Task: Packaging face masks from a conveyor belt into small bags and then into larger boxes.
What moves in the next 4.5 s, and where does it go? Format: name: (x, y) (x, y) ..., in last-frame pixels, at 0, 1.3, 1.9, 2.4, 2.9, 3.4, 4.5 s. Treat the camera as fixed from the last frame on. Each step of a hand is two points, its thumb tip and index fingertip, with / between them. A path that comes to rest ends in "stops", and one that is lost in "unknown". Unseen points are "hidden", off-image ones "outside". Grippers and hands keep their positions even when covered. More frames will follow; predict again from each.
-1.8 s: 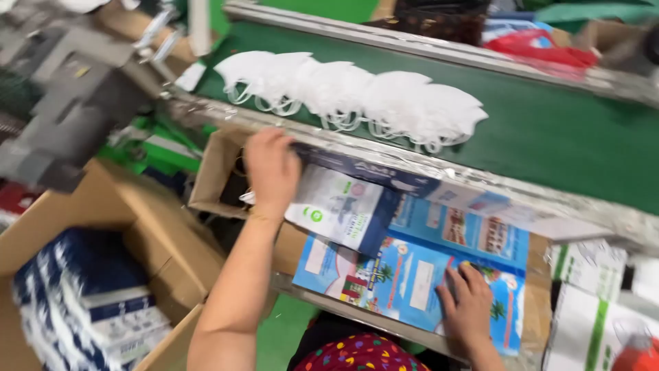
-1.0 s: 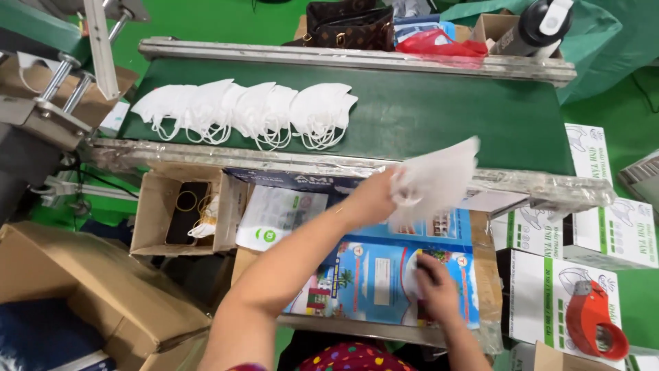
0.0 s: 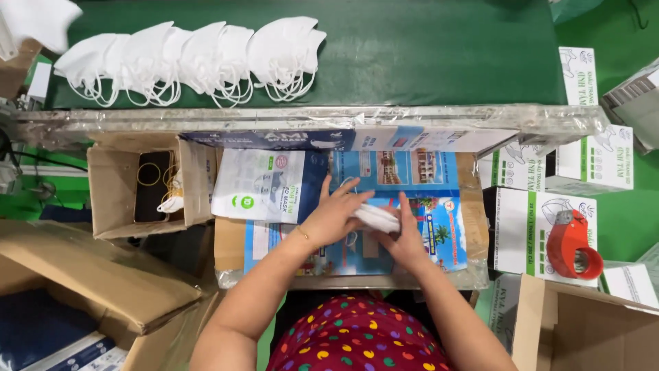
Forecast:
stack of white masks: (377, 217) (423, 287) (390, 213) (374, 217) hidden hidden hidden
stack of white masks: (284, 52) (284, 52) (284, 52) (284, 52) (284, 52) (284, 52) (383, 195)
white and navy mask pouch: (270, 185) (274, 192) (338, 199) (346, 250) (349, 254) (352, 261) (423, 187)
left hand: (355, 229)/(375, 190) (313, 187)/(305, 190) (355, 225)/(347, 226) (352, 209)/(349, 205) (354, 226)/(352, 221) (368, 236)/(364, 230) (359, 216)/(354, 169)
right hand: (374, 241)/(404, 197) (428, 251)/(409, 256) (382, 213)/(386, 210) (372, 240)/(372, 227) (371, 236)/(373, 220) (378, 240)/(375, 235) (395, 211)/(398, 191)

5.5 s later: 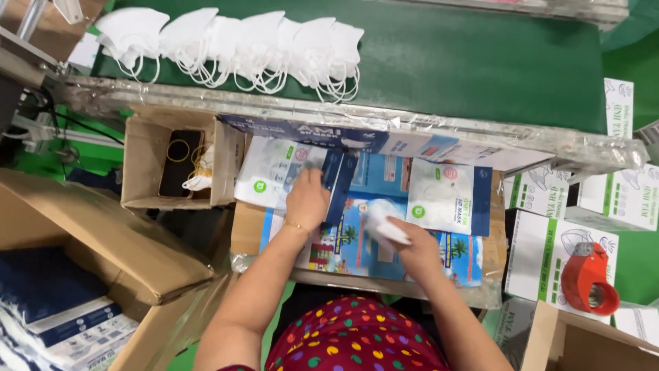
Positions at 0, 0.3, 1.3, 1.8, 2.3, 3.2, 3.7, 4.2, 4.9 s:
stack of white masks: (385, 224) (369, 247) hidden hidden hidden hidden hidden hidden hidden
stack of white masks: (327, 54) (327, 54) (327, 54) (327, 54) (327, 54) (382, 217) (376, 231) (437, 305) (370, 251)
white and navy mask pouch: (291, 178) (322, 185) (371, 230) (367, 251) (441, 196) (449, 194) stops
white and navy mask pouch: hidden hidden (294, 174) (294, 174) (294, 174) (294, 174) (294, 174) (291, 176) (318, 186)
left hand: (324, 187)/(321, 174) (347, 203)/(338, 203) (378, 217)/(375, 213) (382, 231)/(376, 225) (358, 131)/(350, 109) (345, 212)/(330, 159) (365, 243)/(378, 202) (342, 196)/(337, 177) (355, 196)/(349, 192)
right hand: (389, 235)/(390, 218) (374, 246)/(375, 226) (386, 249)/(384, 244) (388, 233)/(387, 227) (475, 207)/(465, 205) (394, 230)/(401, 211) (372, 247)/(380, 223) (405, 262)/(398, 251) (383, 258)/(378, 241)

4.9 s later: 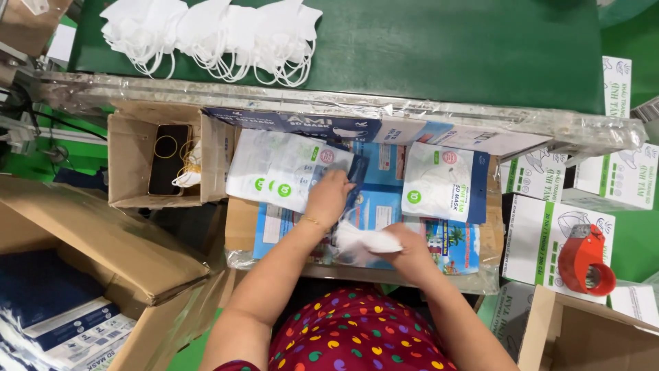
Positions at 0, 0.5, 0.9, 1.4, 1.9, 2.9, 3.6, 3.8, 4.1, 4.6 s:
stack of white masks: (368, 241) (392, 213) (388, 214) hidden hidden hidden hidden hidden hidden hidden
stack of white masks: (284, 36) (284, 36) (284, 36) (284, 36) (284, 36) (403, 204) (386, 234) (388, 226) (385, 243) (425, 265)
white and navy mask pouch: (314, 177) (350, 203) (363, 234) (372, 245) (380, 237) (449, 181) stops
left hand: (351, 186)/(345, 182) (375, 217)/(371, 217) (366, 197)/(364, 196) (389, 219)/(383, 214) (385, 203)/(386, 196) (378, 219)/(376, 173) (365, 238)/(386, 209) (371, 238)/(386, 201) (373, 231)/(387, 206) (360, 203)/(362, 184)
right hand: (381, 248)/(376, 232) (384, 223)/(384, 213) (390, 238)/(385, 227) (389, 230)/(389, 221) (415, 230)/(410, 226) (410, 224)/(416, 204) (392, 247)/(392, 225) (381, 250)/(401, 212) (370, 258)/(385, 229) (436, 266)/(430, 250)

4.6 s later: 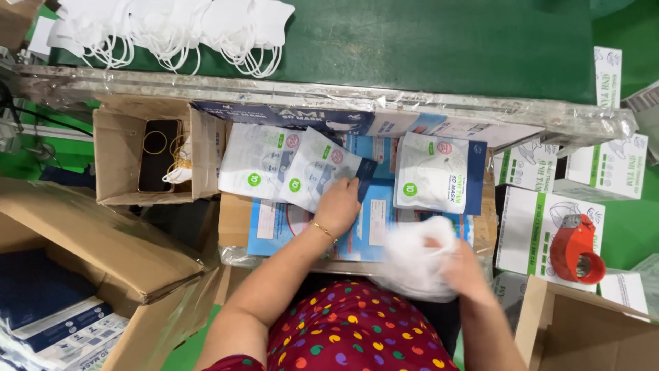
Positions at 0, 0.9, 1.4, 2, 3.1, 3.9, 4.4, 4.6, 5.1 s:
stack of white masks: (420, 258) (400, 219) hidden hidden hidden hidden hidden hidden hidden
stack of white masks: (247, 29) (247, 29) (247, 29) (247, 29) (371, 205) (373, 229) (362, 237) (380, 217) (379, 221)
white and navy mask pouch: (324, 171) (350, 203) (350, 233) (367, 242) (442, 175) stops
white and navy mask pouch: (252, 162) (252, 162) (252, 162) (252, 162) (252, 162) (281, 166) (319, 173) (348, 179) (364, 240)
left hand: (355, 199)/(356, 179) (377, 223)/(375, 224) (384, 227)/(386, 225) (368, 215)/(370, 208) (347, 220)/(341, 169) (320, 179)/(319, 162) (339, 199)/(338, 195) (343, 217)/(336, 217) (355, 207)/(356, 204)
right hand: (432, 259)/(425, 244) (383, 237)/(380, 230) (376, 254)/(378, 253) (396, 235)/(394, 227) (384, 225)/(387, 208) (379, 241)/(378, 222) (361, 241)/(365, 206) (378, 214)/(381, 206) (370, 241)/(370, 225)

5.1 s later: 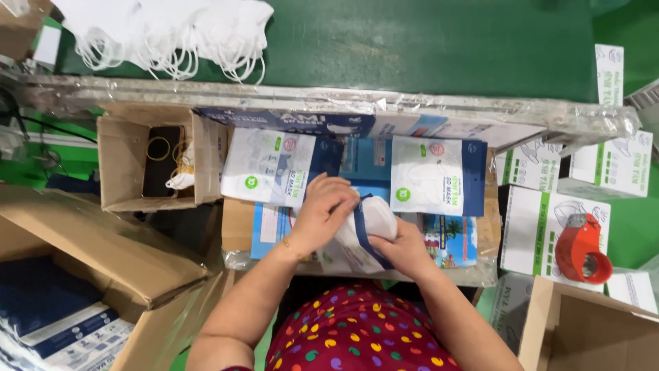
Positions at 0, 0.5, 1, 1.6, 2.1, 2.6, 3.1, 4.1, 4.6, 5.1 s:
white and navy mask pouch: (355, 239) (352, 251) (404, 193) hidden hidden hidden hidden hidden hidden hidden
bundle of filled mask pouches: hidden hidden hidden (527, 178) (487, 195) (485, 200) (543, 226) (595, 329) (636, 328) (589, 335)
small open cardboard box: (591, 330) (591, 330) (591, 330) (591, 330) (591, 330) (591, 330) (591, 330) (591, 330) (603, 342) (566, 341)
left hand: (353, 204)/(354, 201) (361, 224)/(355, 220) (383, 196)/(364, 148) (387, 223)/(407, 176) (383, 221)/(391, 143) (380, 215)/(382, 128) (396, 243)/(419, 233) (415, 286)/(437, 250) (397, 267)/(411, 234) (393, 257)/(405, 228)
right hand: (370, 238)/(370, 222) (371, 233)/(373, 220) (437, 192)/(438, 186) (439, 224)/(493, 184) (425, 243)/(435, 212) (429, 242)/(434, 214) (428, 246)/(451, 220) (531, 327)/(530, 322) (545, 330)/(563, 319) (501, 324)/(513, 309)

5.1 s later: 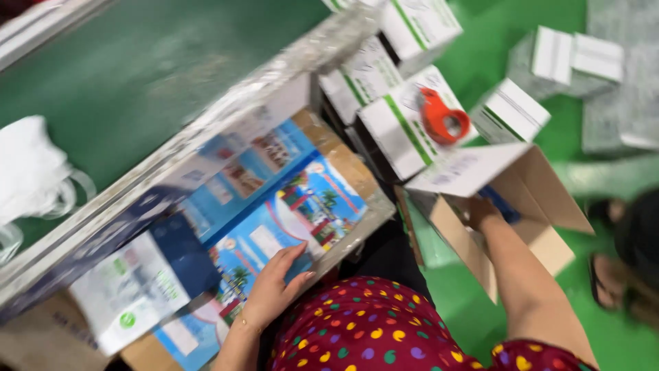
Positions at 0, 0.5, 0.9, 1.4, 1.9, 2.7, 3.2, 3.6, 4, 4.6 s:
stack of white masks: (29, 167) (63, 166) (72, 141) (72, 165) (252, 238) (287, 197) (247, 255) (257, 232) (259, 240) hidden
bundle of filled mask pouches: (492, 206) (476, 226) stops
white and navy mask pouch: (142, 281) (142, 281) (142, 281) (142, 281) (142, 281) (151, 284) (148, 286) (193, 276) (243, 292) (254, 299)
small open cardboard box: (494, 211) (479, 193) (515, 236) (424, 259) stops
left hand: (309, 274)/(301, 242) (109, 173)/(44, 157) (117, 160)/(57, 141) (97, 192)/(88, 177) (246, 268)/(186, 240) (201, 253)/(186, 241) (196, 247)/(192, 252) (249, 253)/(242, 256) (228, 252)/(225, 252) (253, 257)/(248, 254)
right hand: (461, 222)/(461, 202) (461, 229)/(464, 211) (459, 222)/(470, 221) (436, 208)/(437, 184) (276, 233)/(264, 202) (298, 203)/(297, 194) (272, 250)/(254, 234) (261, 239)/(259, 231) (279, 251)/(269, 245) (277, 245)/(274, 242)

